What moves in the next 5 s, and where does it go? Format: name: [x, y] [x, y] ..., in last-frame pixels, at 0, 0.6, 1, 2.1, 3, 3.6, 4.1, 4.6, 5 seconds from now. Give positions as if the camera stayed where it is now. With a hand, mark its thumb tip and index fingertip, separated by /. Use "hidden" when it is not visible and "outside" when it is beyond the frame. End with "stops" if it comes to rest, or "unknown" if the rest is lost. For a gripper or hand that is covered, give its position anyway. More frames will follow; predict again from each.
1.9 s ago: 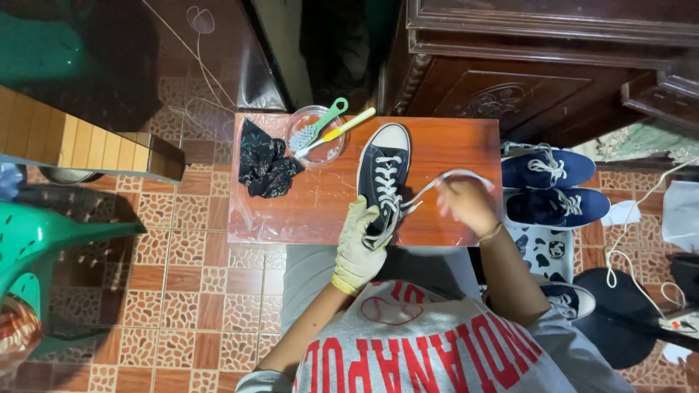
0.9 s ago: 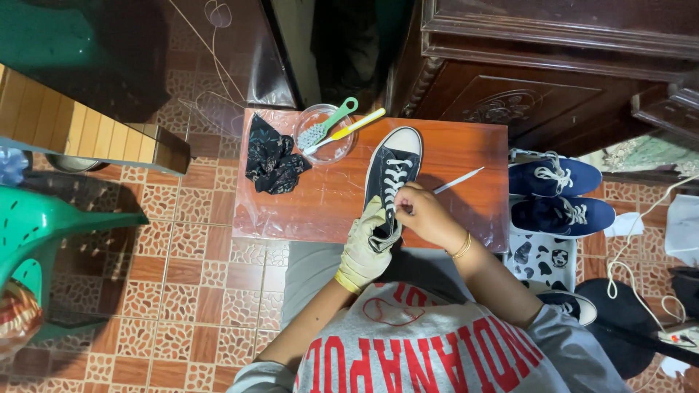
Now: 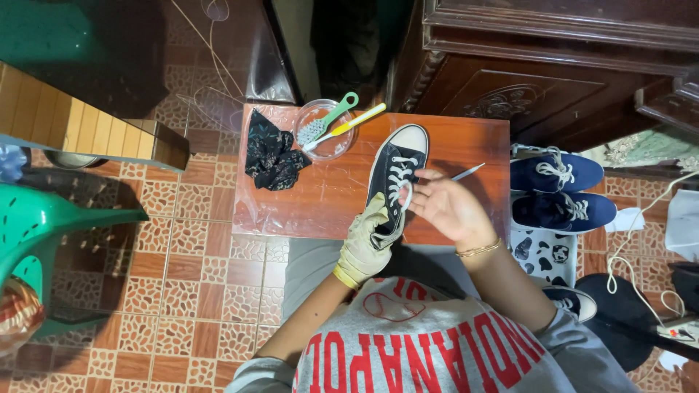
right hand: [428, 185]/[417, 175] [442, 189]/[416, 164] [399, 201]/[389, 194] [404, 191]/[411, 192] [487, 146]/[474, 144] [402, 200]/[403, 194] [418, 210]/[414, 200] [416, 217]/[417, 205] [412, 235]/[417, 234]

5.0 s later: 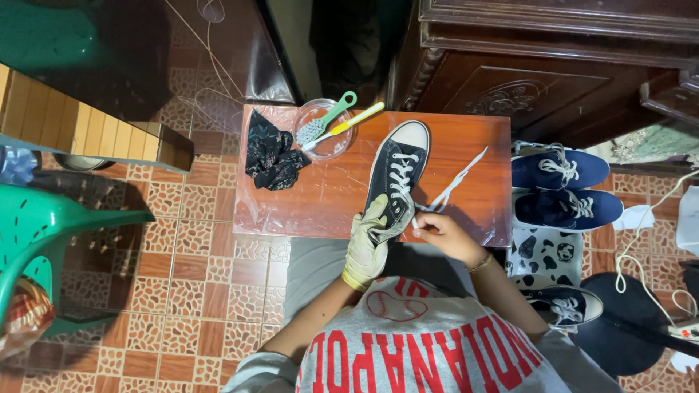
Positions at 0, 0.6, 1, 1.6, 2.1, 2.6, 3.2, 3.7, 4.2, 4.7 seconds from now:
left hand: [392, 221]/[385, 223] [404, 206]/[402, 197] [410, 208]/[408, 206] [388, 201]/[391, 199] [383, 203]/[386, 201] [383, 197]/[386, 202] [303, 184]/[305, 181] [302, 189]/[305, 185] [334, 198]/[323, 169] [399, 203]/[390, 177]
right hand: [414, 233]/[419, 231] [476, 156]/[468, 160] [554, 112]/[545, 114] [417, 169]/[414, 173] [397, 196]/[396, 194] [390, 203]/[393, 193] [418, 214]/[424, 203] [419, 219]/[412, 217] [420, 188]/[420, 181] [402, 179]/[405, 177]

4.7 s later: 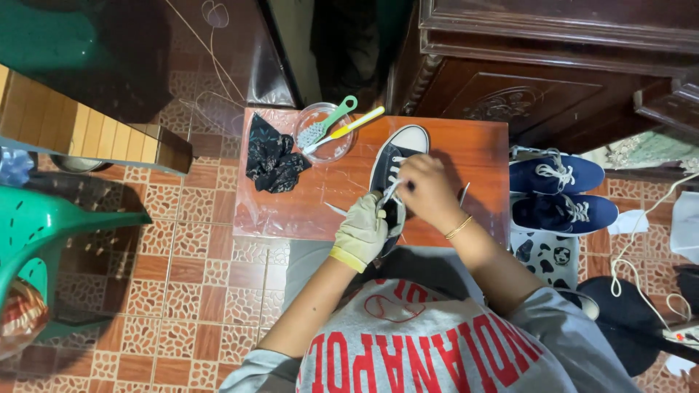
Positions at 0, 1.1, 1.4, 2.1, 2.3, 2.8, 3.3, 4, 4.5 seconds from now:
white shoelace: [393, 187] [396, 179] [396, 181] [394, 180] [398, 178] [396, 179] [401, 184] [408, 184] [410, 185]
left hand: [398, 207]/[388, 182] [402, 208]/[396, 185] [403, 207]/[398, 186] [402, 206]/[399, 188] [400, 206]/[398, 189] [401, 207]/[399, 191] [399, 207]/[399, 194] [397, 209]/[398, 197] [391, 210]/[394, 201]
right hand: [401, 184]/[403, 182] [400, 201]/[402, 197] [404, 186]/[397, 183] [422, 176]/[394, 154] [419, 159]/[398, 143] [405, 204]/[404, 194] [408, 199]/[413, 192] [451, 163]/[445, 163] [474, 159]/[473, 154]

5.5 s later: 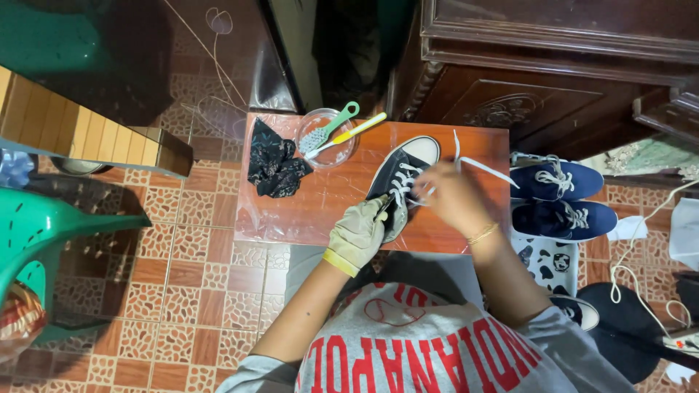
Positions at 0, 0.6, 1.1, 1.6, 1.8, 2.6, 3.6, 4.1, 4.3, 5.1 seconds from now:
white shoelace: [404, 187] [404, 187] [413, 188] [411, 182] [411, 179] [403, 174] [414, 187] [418, 189] [417, 188] [412, 182]
right hand: [423, 190]/[422, 185] [407, 185]/[404, 186] [455, 159]/[421, 154] [464, 136]/[457, 113] [423, 155]/[424, 128] [407, 203]/[399, 188] [481, 158]/[476, 162] [531, 155]/[513, 164] [509, 158]/[498, 162] [412, 182]/[407, 178]

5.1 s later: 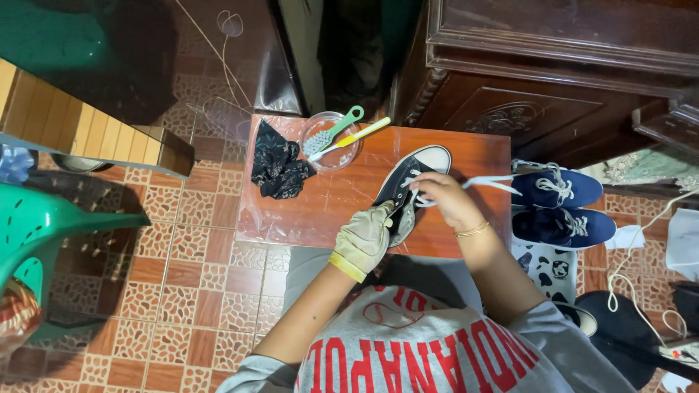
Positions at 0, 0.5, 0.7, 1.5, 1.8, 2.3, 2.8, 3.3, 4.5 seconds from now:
white shoelace: [415, 186] [417, 184] [413, 183] [418, 184] [419, 186] [419, 185] [396, 180] [406, 183] [414, 186]
left hand: [391, 222]/[390, 203] [392, 223]/[391, 203] [391, 224]/[391, 203] [392, 225]/[390, 204] [391, 224]/[390, 203] [391, 225]/[390, 204] [391, 225]/[389, 203] [394, 224]/[391, 202] [372, 213]/[367, 192]
right hand: [415, 185]/[410, 181] [458, 156]/[424, 156] [454, 157]/[422, 150] [489, 144]/[450, 131] [481, 149]/[456, 128] [493, 145]/[444, 121] [404, 174]/[392, 154] [412, 193]/[417, 188] [417, 201]/[418, 186]

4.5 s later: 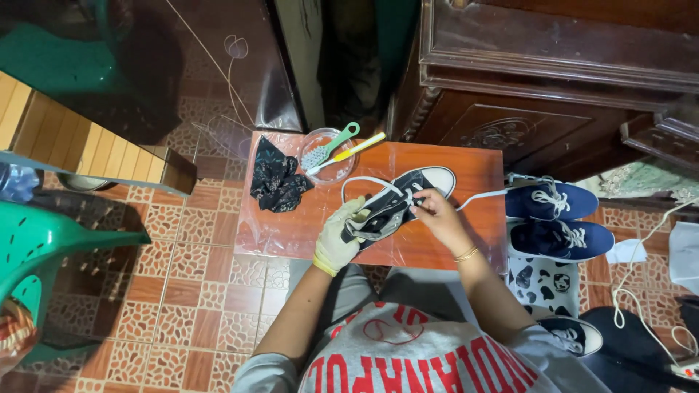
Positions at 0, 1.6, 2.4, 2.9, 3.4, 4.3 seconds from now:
white shoelace: [411, 195] [412, 203] [424, 206] [411, 196] [427, 208] [421, 194]
left hand: [369, 221]/[364, 201] [363, 229]/[350, 188] [362, 234]/[343, 186] [366, 233]/[345, 188] [363, 224]/[349, 191] [360, 224]/[351, 193]
right hand: [414, 210]/[414, 196] [414, 204]/[417, 201] [476, 215]/[480, 211] [415, 205]/[419, 204] [507, 243]/[506, 252] [423, 186]/[415, 184]

